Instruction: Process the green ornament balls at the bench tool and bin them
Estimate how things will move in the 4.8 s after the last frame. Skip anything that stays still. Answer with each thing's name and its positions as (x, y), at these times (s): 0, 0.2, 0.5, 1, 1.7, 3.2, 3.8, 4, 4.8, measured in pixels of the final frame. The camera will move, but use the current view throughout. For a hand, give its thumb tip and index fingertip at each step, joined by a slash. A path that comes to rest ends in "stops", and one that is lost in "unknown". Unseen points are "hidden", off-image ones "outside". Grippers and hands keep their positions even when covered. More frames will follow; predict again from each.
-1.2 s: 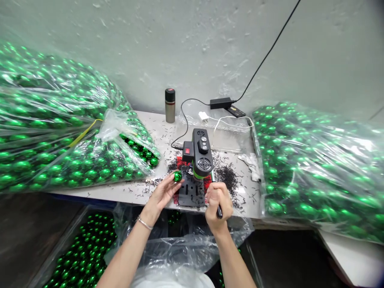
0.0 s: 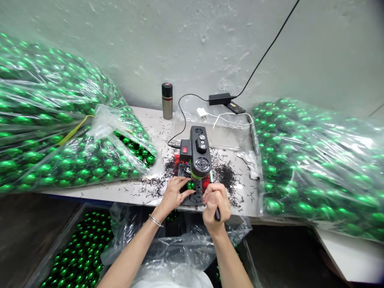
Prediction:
black drill press lever: (217, 211) (211, 211) (211, 211) (208, 211) (221, 206) (218, 209) (212, 211) (211, 211) (220, 208)
green ornament ball: hidden hidden hidden hidden hidden (190, 185) (191, 185) (191, 185) (191, 197)
left hand: (194, 189)/(193, 181) (194, 190)/(192, 181) (194, 190)/(193, 181) (195, 189)/(193, 180) (155, 162)/(158, 161) (192, 189)/(191, 179) (193, 189)/(192, 180) (193, 189)/(192, 180) (189, 203)/(185, 185)
right hand: (211, 195)/(205, 205) (209, 199)/(203, 206) (209, 201)/(202, 205) (207, 199)/(201, 206) (215, 188)/(209, 201) (213, 192)/(205, 204) (209, 198)/(203, 205) (209, 200)/(202, 205) (214, 191)/(207, 204)

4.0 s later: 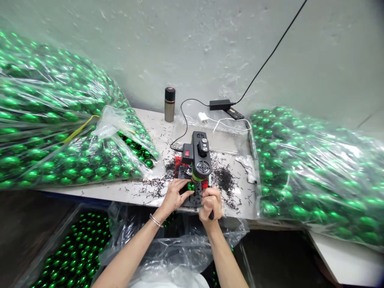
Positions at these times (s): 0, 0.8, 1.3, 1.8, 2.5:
black drill press lever: (211, 211) (220, 208) (216, 210) (215, 210) (223, 191)
green ornament ball: (191, 186) (190, 198) hidden hidden hidden
green ornament ball: hidden hidden hidden (171, 183) (181, 202)
left hand: (193, 190)/(192, 181) (188, 204)/(186, 187) (156, 163)/(156, 160) (175, 189)/(176, 175) (176, 203)/(183, 189)
right hand: (209, 201)/(202, 206) (215, 192)/(208, 204) (212, 195)/(205, 206) (212, 195)/(204, 205) (213, 196)/(230, 182)

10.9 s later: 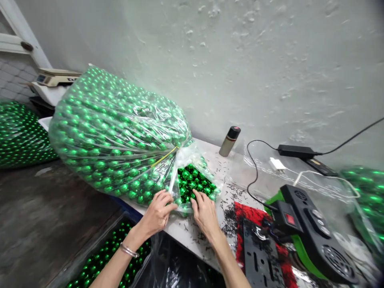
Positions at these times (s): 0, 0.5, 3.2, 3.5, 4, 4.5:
clear bag of green balls with yellow tie: (123, 138) (120, 138) (186, 162) stops
green ornament ball: hidden hidden (222, 214) (252, 282) outside (254, 250)
left hand: (167, 206)/(178, 208) (168, 208)/(180, 209) (222, 215)/(222, 203) (258, 286)/(255, 265) outside/(268, 287) (264, 258)/(255, 242)
right hand: (193, 197)/(192, 189) (192, 209)/(191, 198) outside outside outside outside

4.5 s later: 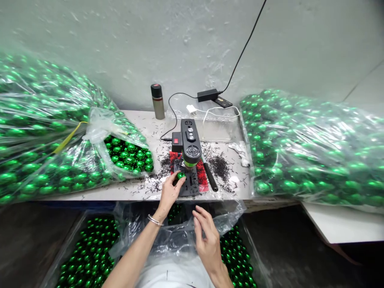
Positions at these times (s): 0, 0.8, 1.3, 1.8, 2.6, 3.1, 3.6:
black drill press lever: (211, 177) (211, 177) (210, 185) (206, 192) (214, 183) (212, 185) (212, 187)
green ornament ball: (181, 176) (188, 177) (187, 178) (188, 179) (183, 213) hidden hidden
left hand: (185, 177)/(182, 171) (192, 181)/(189, 173) (192, 182)/(189, 173) (192, 182)/(189, 173) (185, 219)/(186, 203) (152, 169)/(152, 163) (158, 173)/(154, 166)
right hand: (198, 221)/(192, 213) (214, 197)/(220, 183) (205, 192)/(201, 188) (202, 196)/(199, 199) (209, 170)/(202, 176) (208, 171)/(201, 180) (207, 173)/(200, 181)

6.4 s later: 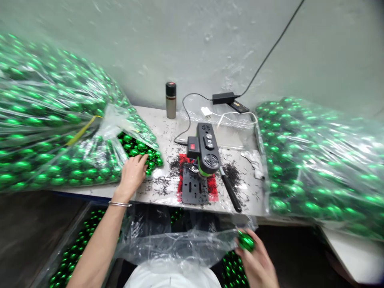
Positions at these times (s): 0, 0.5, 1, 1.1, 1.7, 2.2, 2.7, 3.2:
black drill press lever: (232, 194) (232, 194) (232, 194) (232, 194) (232, 194) (232, 194) (228, 205) (215, 205)
green ornament ball: hidden (151, 162) (169, 174) (173, 174) (190, 182) (195, 184) stops
left hand: (146, 164)/(148, 155) (149, 161)/(151, 153) (169, 173)/(169, 171) (172, 174)/(173, 172) (193, 184)/(191, 178) (200, 189)/(198, 182) stops

